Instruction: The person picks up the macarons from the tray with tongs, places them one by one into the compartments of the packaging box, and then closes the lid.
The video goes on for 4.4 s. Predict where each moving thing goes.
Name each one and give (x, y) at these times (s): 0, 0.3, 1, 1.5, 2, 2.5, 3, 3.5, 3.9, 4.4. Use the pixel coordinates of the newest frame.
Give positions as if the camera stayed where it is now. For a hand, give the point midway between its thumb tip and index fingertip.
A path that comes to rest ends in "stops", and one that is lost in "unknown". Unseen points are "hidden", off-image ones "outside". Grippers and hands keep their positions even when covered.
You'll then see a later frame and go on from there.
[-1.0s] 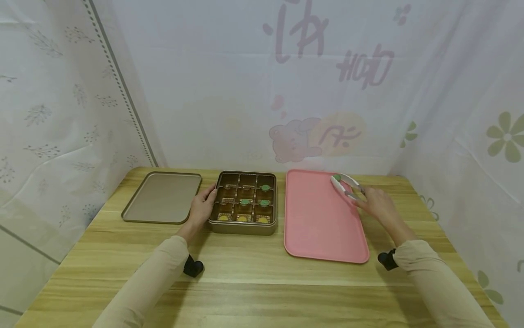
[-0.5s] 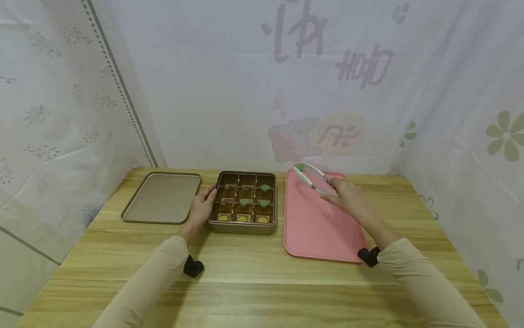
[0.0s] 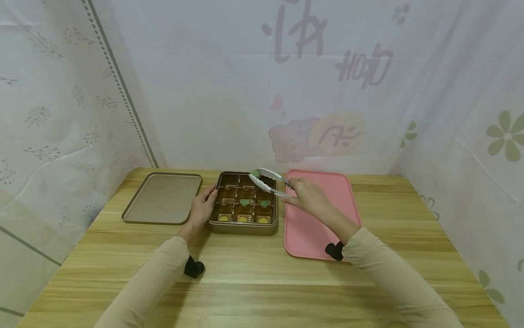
green macaron: (255, 173) (247, 178) (247, 188) stops
white-tipped metal tongs: (283, 189) (276, 191) (279, 193) (350, 203) (400, 217) (403, 220) (402, 221) (402, 226) stops
right hand: (279, 195) (270, 195) (274, 198) (339, 206) (394, 225) (398, 227) (396, 228) (399, 229) (395, 210) (268, 232)

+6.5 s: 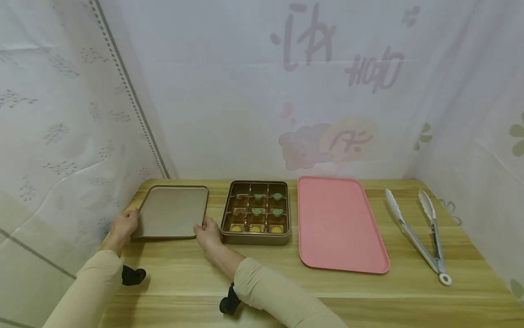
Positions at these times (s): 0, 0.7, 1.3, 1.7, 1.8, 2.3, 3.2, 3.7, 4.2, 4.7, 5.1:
square gold tin lid: (170, 211) (163, 209) (195, 189) (224, 181) (228, 182) (247, 195) (257, 201) stops
left hand: (126, 211) (111, 209) (146, 186) (174, 183) (181, 184) (202, 186) (220, 198) stops
right hand: (191, 222) (187, 217) (225, 198) (257, 192) (262, 193) (277, 191) (276, 198) stops

